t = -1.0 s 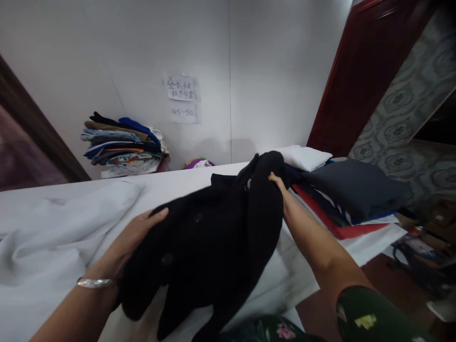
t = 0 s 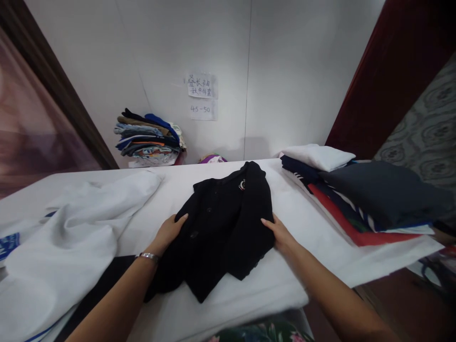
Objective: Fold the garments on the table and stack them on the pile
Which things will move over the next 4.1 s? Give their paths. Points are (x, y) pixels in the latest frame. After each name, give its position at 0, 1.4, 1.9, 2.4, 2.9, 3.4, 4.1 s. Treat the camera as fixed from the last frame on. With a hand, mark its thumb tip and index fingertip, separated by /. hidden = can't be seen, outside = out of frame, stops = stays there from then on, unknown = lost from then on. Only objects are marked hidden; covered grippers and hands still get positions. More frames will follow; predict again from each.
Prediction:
black blazer with crest: (217, 228) (223, 235) (223, 231) (215, 225) (212, 225) (207, 223) (222, 245)
left hand: (187, 214)/(184, 221) (203, 188)/(203, 202) (207, 182)/(207, 182) unknown
right hand: (262, 219)/(263, 207) (247, 221)/(246, 211) (248, 221)/(248, 208) (248, 220)/(248, 208) (258, 216)/(261, 206) (247, 239)/(245, 240) (289, 230)/(285, 225)

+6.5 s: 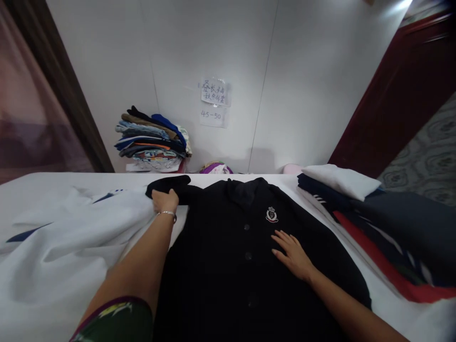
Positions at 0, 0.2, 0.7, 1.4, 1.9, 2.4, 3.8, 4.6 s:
black blazer with crest: (246, 258) (247, 256) (246, 253) (249, 258) (254, 303) (257, 315) (254, 314) (252, 286)
left hand: (175, 186)/(162, 180) (196, 181)/(191, 170) (219, 191)/(214, 185) (192, 217)/(198, 212) (182, 248)/(184, 238) (213, 302)/(217, 271) (224, 259)/(223, 258) (200, 248)/(215, 235)
right hand: (273, 250)/(270, 236) (272, 249)/(270, 236) (281, 198)/(284, 192) (324, 248)/(317, 244) (327, 296)/(322, 259) (312, 327)/(295, 316) (309, 316)/(298, 294) (317, 258)/(310, 243)

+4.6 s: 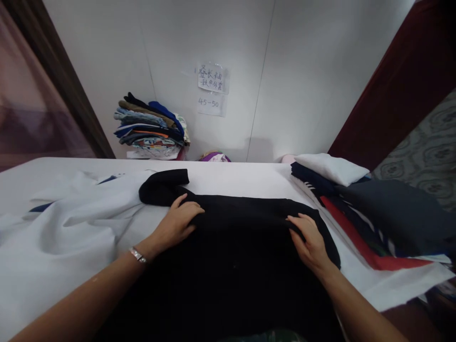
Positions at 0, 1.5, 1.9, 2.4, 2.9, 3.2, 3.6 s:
black blazer with crest: (235, 252) (233, 245) (232, 244) (235, 241) (234, 236) (234, 236) (242, 244)
left hand: (193, 223)/(207, 213) (188, 208)/(180, 209) (188, 207)/(178, 211) (197, 182)/(194, 187) (192, 181)/(186, 185) (188, 200)/(188, 210) (181, 249)/(180, 248)
right hand: (293, 232)/(287, 219) (318, 200)/(317, 199) (294, 208)/(293, 204) (279, 192)/(283, 190) (274, 185)/(280, 182) (284, 203)/(289, 198) (303, 237)/(304, 223)

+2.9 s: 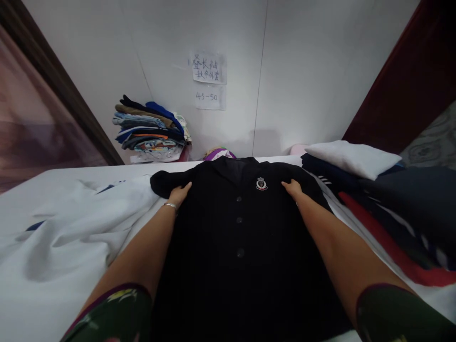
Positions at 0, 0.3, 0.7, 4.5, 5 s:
black blazer with crest: (240, 239) (239, 242) (247, 254) (220, 246) (215, 244)
left hand: (191, 183)/(186, 187) (187, 206)/(188, 215) (177, 267)/(178, 262) unknown
right hand: (282, 180)/(288, 177) (294, 201)/(300, 194) (319, 243)/(320, 224) (262, 193)/(262, 180) (236, 194)/(237, 187)

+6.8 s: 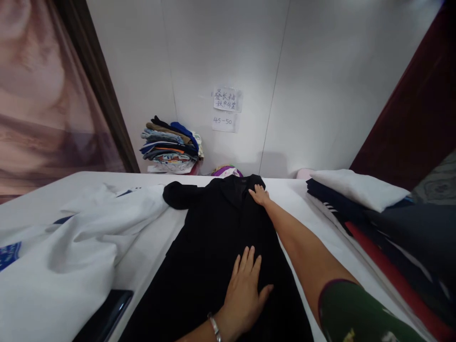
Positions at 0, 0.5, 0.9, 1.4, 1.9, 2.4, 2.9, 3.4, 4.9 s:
black blazer with crest: (221, 255) (221, 252) (221, 253) (221, 257) (220, 255) (222, 257) (222, 256) (222, 254) (223, 269)
left hand: (267, 286)/(262, 256) (264, 287)/(263, 258) (266, 285)/(262, 258) (248, 253)/(238, 238) (252, 254)/(249, 239) (261, 275)/(262, 259) (243, 267)/(240, 263) (268, 296)/(263, 260) (255, 257)/(255, 248)
right hand: (249, 190)/(254, 185) (244, 195)/(247, 192) (249, 193)/(249, 191) (262, 197)/(260, 201) (260, 195)/(257, 193) (261, 201)/(263, 196) (254, 201)/(258, 193) (241, 197)/(246, 191) (257, 283)/(253, 258)

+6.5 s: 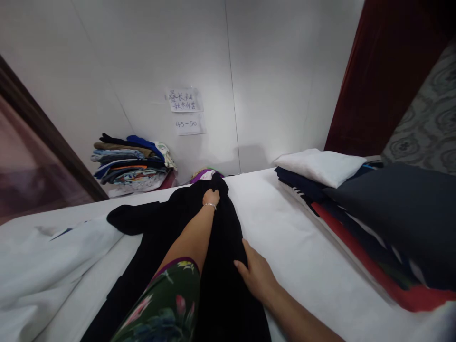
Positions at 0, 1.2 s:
right hand: (240, 260)/(241, 239) (253, 267)/(247, 264)

